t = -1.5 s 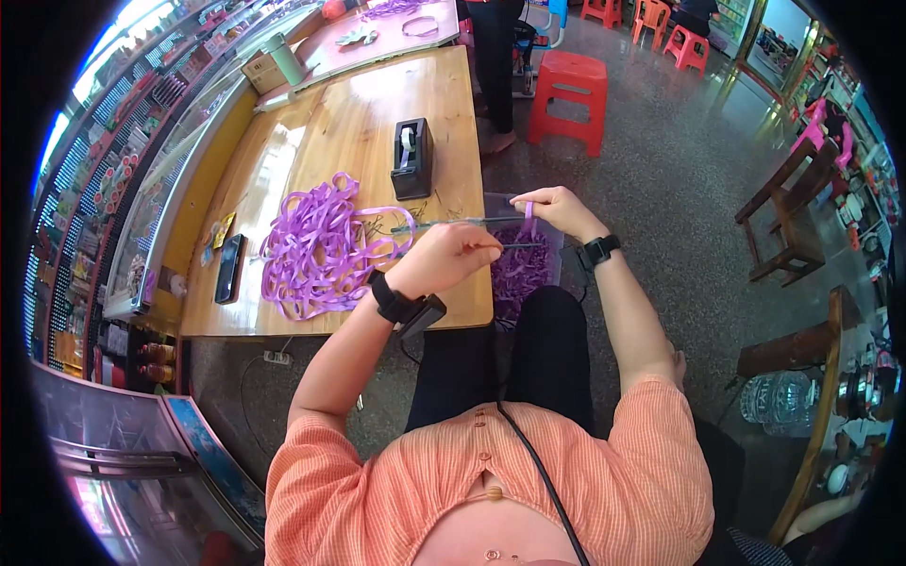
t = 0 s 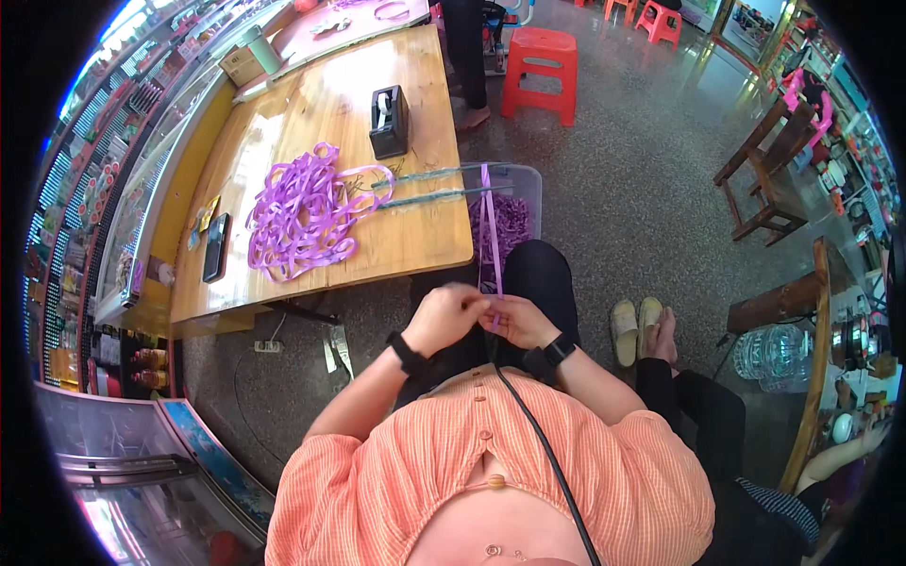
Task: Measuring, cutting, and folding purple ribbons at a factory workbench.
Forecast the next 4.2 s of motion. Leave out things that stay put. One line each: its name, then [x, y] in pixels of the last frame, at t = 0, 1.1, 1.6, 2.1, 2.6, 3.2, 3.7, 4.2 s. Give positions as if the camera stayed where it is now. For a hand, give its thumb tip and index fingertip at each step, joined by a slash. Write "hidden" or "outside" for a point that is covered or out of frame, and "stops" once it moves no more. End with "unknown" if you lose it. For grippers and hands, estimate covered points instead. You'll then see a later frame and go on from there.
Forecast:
purple ribbon loop: [491, 241] [492, 241] [490, 238] [490, 222] [489, 223] [495, 256] [497, 250] [483, 139]
left hand: [486, 301]/[479, 289] [496, 312]/[494, 312] [494, 257]/[491, 259] [495, 261]/[487, 262] [496, 261]/[489, 263] [499, 349]/[498, 346] [504, 342]/[510, 329] [458, 121]/[453, 93]
right hand: [492, 298]/[481, 301] [488, 321]/[480, 325] [495, 299]/[494, 294] [488, 208]/[491, 203] [487, 191]/[485, 185] [486, 210]/[481, 213] [497, 252]/[488, 234] [489, 119]/[486, 111]

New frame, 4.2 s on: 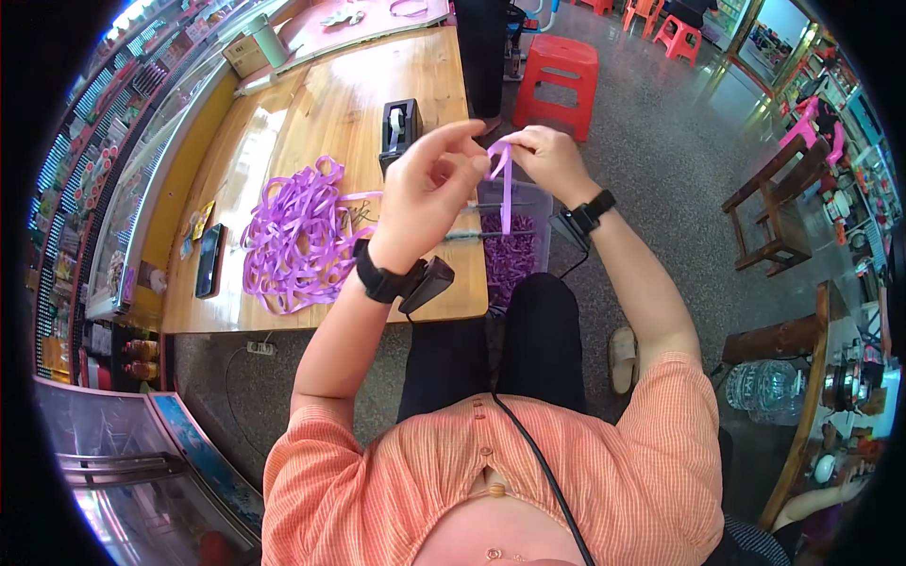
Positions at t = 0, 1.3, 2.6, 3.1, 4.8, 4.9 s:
purple ribbon loop: [505, 181] [507, 227] [503, 241] [509, 262] [514, 218] [507, 218]
left hand: [483, 168]/[478, 132] [505, 204]/[496, 203] [505, 204]/[497, 204] [502, 203]/[494, 200] [511, 203]/[509, 200] [508, 203]/[506, 201]
right hand: [510, 151]/[508, 141] [503, 247]/[507, 243] [502, 283]/[502, 278] [509, 325]/[509, 314] [520, 190]/[513, 196] [518, 197]/[511, 198]

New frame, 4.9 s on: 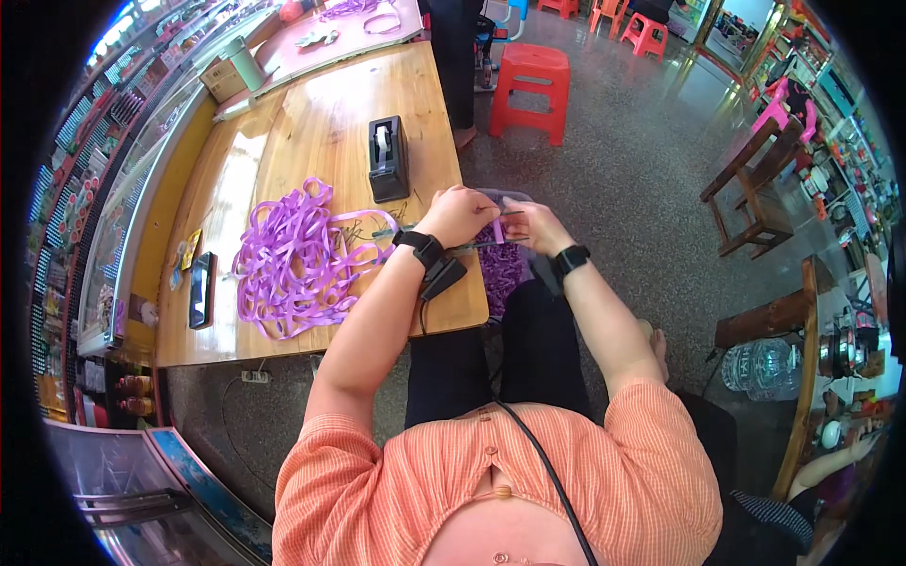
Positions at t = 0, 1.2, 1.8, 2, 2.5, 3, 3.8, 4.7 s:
piece of clear tape: hidden hidden hidden hidden hidden [383, 156] [481, 213] hidden
left hand: [498, 212]/[495, 210] [491, 227]/[486, 241] [496, 232]/[498, 248] [502, 235]/[507, 248] [516, 242]/[517, 262] [520, 239]/[521, 254] [506, 251]/[508, 259] [506, 254]/[504, 259]
right hand: [506, 205]/[499, 207] [497, 249]/[489, 259] [510, 251]/[502, 259] [488, 209]/[485, 220] [390, 157]/[403, 162] [388, 161]/[395, 170] [468, 201]/[476, 208] [510, 220]/[517, 213]

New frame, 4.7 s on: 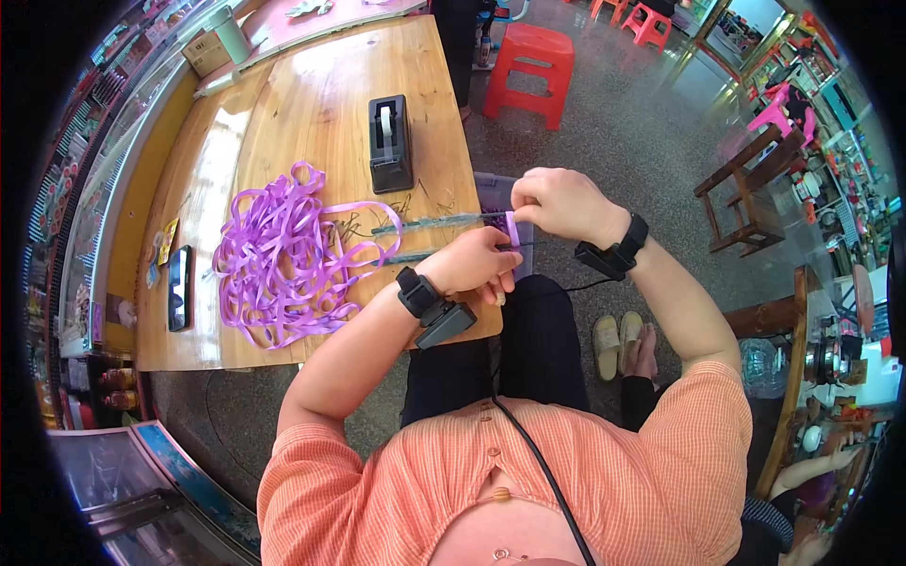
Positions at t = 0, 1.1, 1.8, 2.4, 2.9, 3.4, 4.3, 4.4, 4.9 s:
left hand: [520, 258]/[515, 261] [516, 255]/[512, 266] [515, 256]/[512, 262] [502, 235]/[505, 232] [496, 225]/[500, 216] [505, 227]/[509, 221] [471, 238]/[472, 229] [410, 250]/[402, 237] [388, 266]/[381, 259]
right hand: [524, 220]/[531, 212] [521, 225]/[500, 230] [512, 226]/[498, 231] [517, 212]/[504, 228] [521, 212]/[493, 231] [524, 217]/[513, 228] [519, 218]/[520, 214] [512, 233]/[507, 229] [550, 284]/[541, 279]

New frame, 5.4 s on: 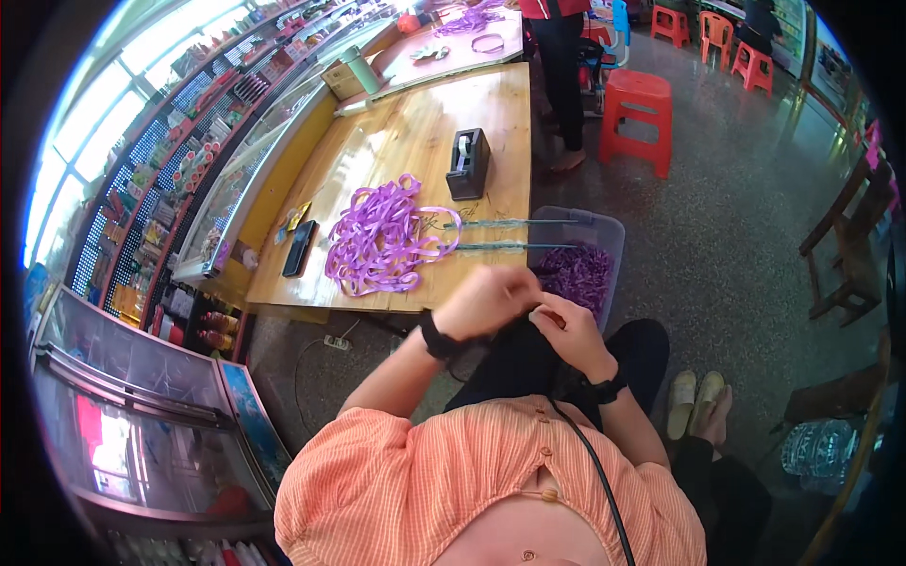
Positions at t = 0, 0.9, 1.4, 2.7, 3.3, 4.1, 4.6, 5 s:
purple ribbon loop: hidden [444, 270] [485, 262] [509, 282] [521, 284] [524, 292] [515, 288] [510, 284]
left hand: [528, 295]/[529, 286] [497, 331]/[500, 322] [401, 250]/[403, 233] [485, 347]/[485, 339] [439, 282]/[439, 265] [388, 298]/[374, 284] [487, 314]/[478, 301] [441, 387]/[437, 376]
right hand: [537, 320]/[535, 295] [494, 319]/[490, 297] [553, 244]/[545, 242] [503, 291]/[502, 295] [507, 306]/[507, 305] [518, 302]/[515, 303] [513, 299]/[506, 294] [514, 288]/[505, 286]

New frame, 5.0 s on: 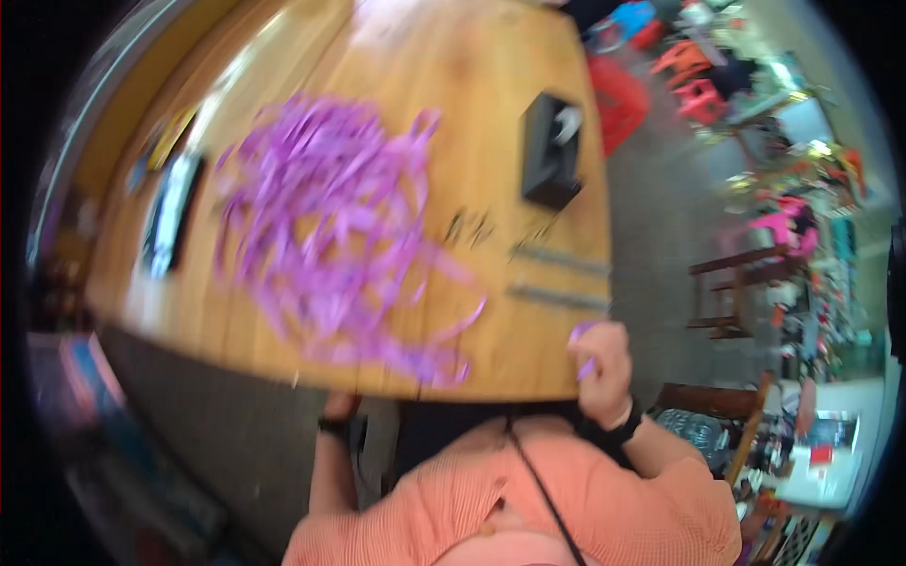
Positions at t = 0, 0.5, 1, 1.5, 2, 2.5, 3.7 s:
purple ribbon loop: [582, 348] [577, 361] [602, 364] [595, 378] [592, 374] [584, 356] [708, 521]
purple ribbon loop: hidden [407, 377] hidden hidden hidden hidden [461, 285]
left hand: [352, 385]/[349, 373] [349, 400]/[348, 368] [401, 374]/[393, 358] [472, 328]/[468, 313] [437, 314]/[432, 298] [365, 371]/[366, 362] [432, 242]/[418, 217]
right hand: [587, 353]/[578, 350] [576, 355]/[572, 350] [596, 362]/[594, 359] [587, 376]/[589, 383] [583, 370]/[584, 370] [586, 354]/[582, 355] [718, 495]/[721, 494]

